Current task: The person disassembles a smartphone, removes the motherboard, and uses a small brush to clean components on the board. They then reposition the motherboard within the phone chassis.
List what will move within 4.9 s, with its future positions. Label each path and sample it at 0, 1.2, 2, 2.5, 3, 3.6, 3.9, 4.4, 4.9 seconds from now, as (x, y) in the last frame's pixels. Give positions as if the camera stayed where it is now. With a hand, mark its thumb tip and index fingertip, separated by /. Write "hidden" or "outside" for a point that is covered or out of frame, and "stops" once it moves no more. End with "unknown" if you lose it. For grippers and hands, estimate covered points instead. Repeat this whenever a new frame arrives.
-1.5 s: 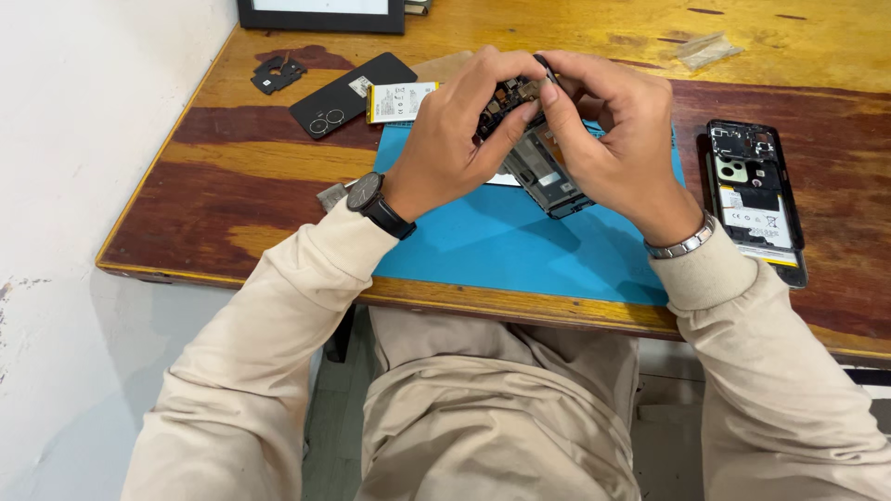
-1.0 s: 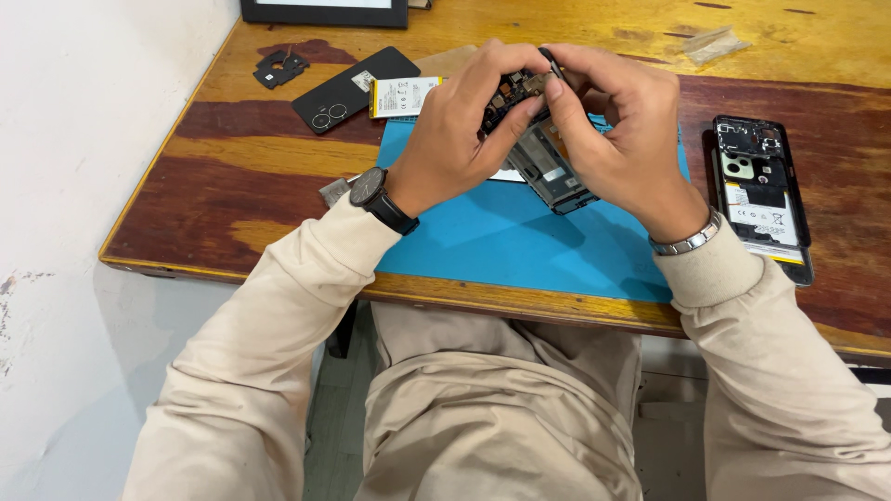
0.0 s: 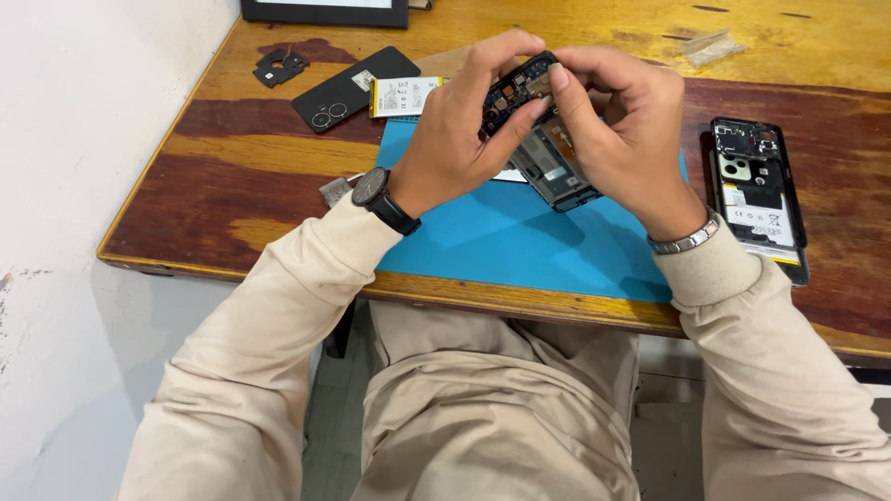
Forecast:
left hand: (542, 108)/(527, 50) (530, 89)/(529, 60) (533, 88)/(535, 65) (526, 85)/(533, 55) (530, 88)/(531, 60) stops
right hand: (555, 75)/(545, 58) (549, 80)/(543, 73) (550, 80)/(548, 76) (553, 77)/(544, 68) (549, 77)/(544, 70) (553, 79)/(545, 67) (555, 82)/(548, 72) stops

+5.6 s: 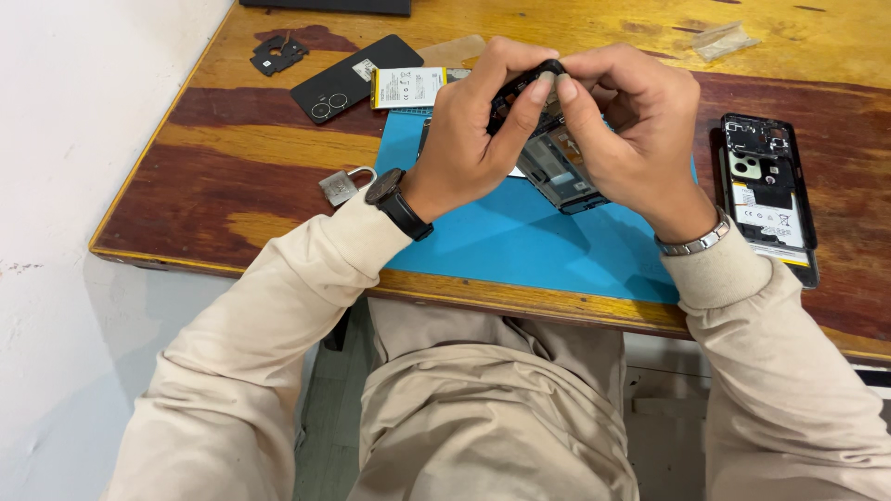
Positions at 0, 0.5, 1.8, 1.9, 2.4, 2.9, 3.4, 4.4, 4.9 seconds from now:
right hand: (563, 83)/(559, 77) (563, 83)/(559, 77) (566, 80)/(558, 72) (566, 81)/(559, 73) (565, 80)/(557, 72) (564, 73)/(558, 72) (566, 70)/(562, 59) stops

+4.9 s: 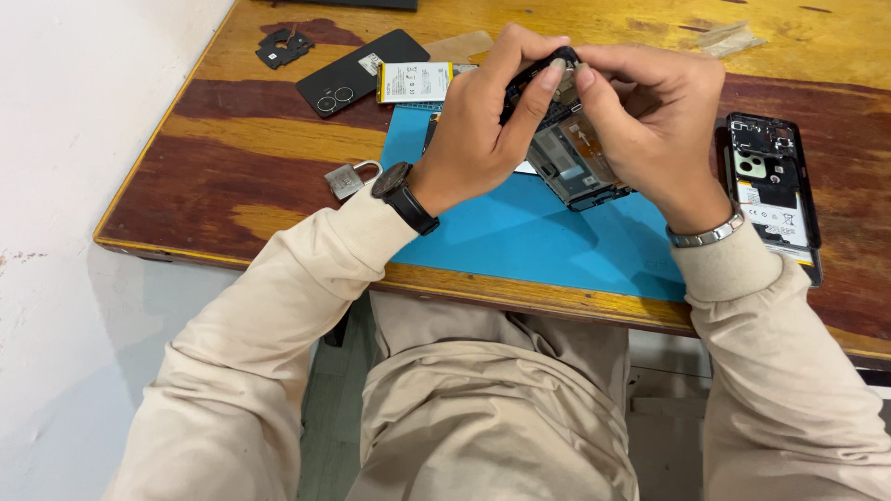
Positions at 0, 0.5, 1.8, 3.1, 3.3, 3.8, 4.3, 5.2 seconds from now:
smartphone chassis with orange flex cable: (564, 136) (552, 125) (555, 119) (562, 130) (562, 130) (564, 131) (570, 133) (575, 129)
phone motherboard: (542, 90) (527, 76) (529, 73) (539, 82) (539, 81) (543, 85) (551, 85) (554, 83)
left hand: (554, 77)/(558, 53) (530, 50)/(532, 37) (533, 45)/(528, 35) (549, 65)/(548, 48) (549, 64)/(549, 47) (554, 70)/(553, 51) (556, 74)/(562, 44) (567, 79)/(568, 29)
right hand: (585, 68)/(575, 56) (580, 94)/(572, 74) (592, 64)/(591, 49) (582, 66)/(584, 71) (582, 66)/(586, 75) (590, 72)/(606, 88) (592, 60)/(596, 54) (618, 40)/(604, 29)

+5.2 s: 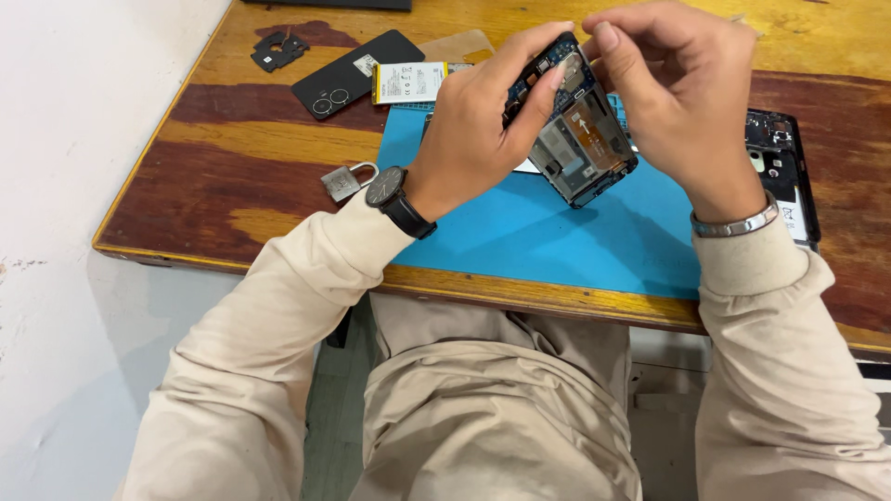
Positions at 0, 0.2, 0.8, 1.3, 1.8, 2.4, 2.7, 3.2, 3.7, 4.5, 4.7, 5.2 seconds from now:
smartphone chassis with orange flex cable: (568, 127) (566, 127) (563, 131) (561, 141) (562, 139) (561, 137) (560, 136) (564, 140) (565, 142) (569, 145) stops
phone motherboard: (546, 81) (543, 81) (539, 85) (535, 92) (537, 91) (535, 91) (536, 90) (537, 93) (536, 95) (539, 96) (540, 100) (542, 106)
left hand: (558, 76)/(559, 26) (554, 69)/(554, 28) (550, 71)/(552, 42) (552, 69)/(546, 56) (549, 73)/(550, 57) (549, 69)/(547, 56) (551, 71)/(549, 57) (550, 72)/(550, 59) (553, 72)/(547, 61) (555, 68)/(553, 61) (559, 74)/(553, 66) (558, 77)/(553, 69)
right hand: (609, 36)/(596, 25) (584, 47)/(578, 47) (578, 54)/(574, 62) (574, 64)/(575, 75) (577, 67)/(573, 66) (578, 71)/(578, 69) (573, 65)/(569, 68) (576, 70)/(576, 68) (572, 65)/(573, 73) (576, 65)/(579, 71) (576, 68)/(575, 73) (576, 76)/(573, 82)

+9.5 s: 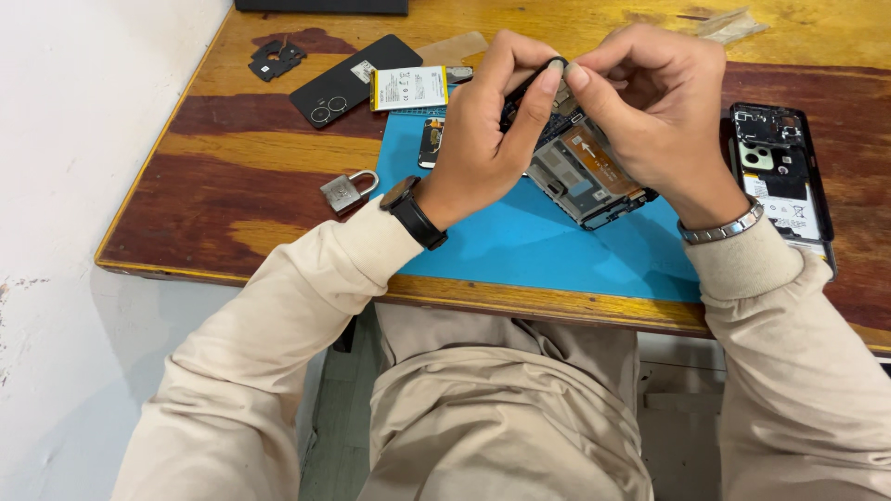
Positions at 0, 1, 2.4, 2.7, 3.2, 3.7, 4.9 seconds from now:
smartphone chassis with orange flex cable: (571, 149) (573, 148) (576, 166) (573, 174) (556, 139) (514, 120) (476, 175)
phone motherboard: (539, 104) (540, 104) (547, 111) (538, 121) (557, 116) (575, 111) (576, 141)
left hand: (555, 78)/(546, 75) (555, 75)/(548, 70) (567, 159)/(552, 33) (569, 142)/(548, 34) (588, 186)/(552, 26) (535, 139)/(537, 77) (515, 159)/(521, 139)
right hand: (574, 73)/(581, 88) (573, 72)/(579, 85) (572, 66)/(565, 84) (572, 89)/(559, 94) (569, 88)/(554, 47) (618, 36)/(562, 61) (569, 179)/(546, 134)

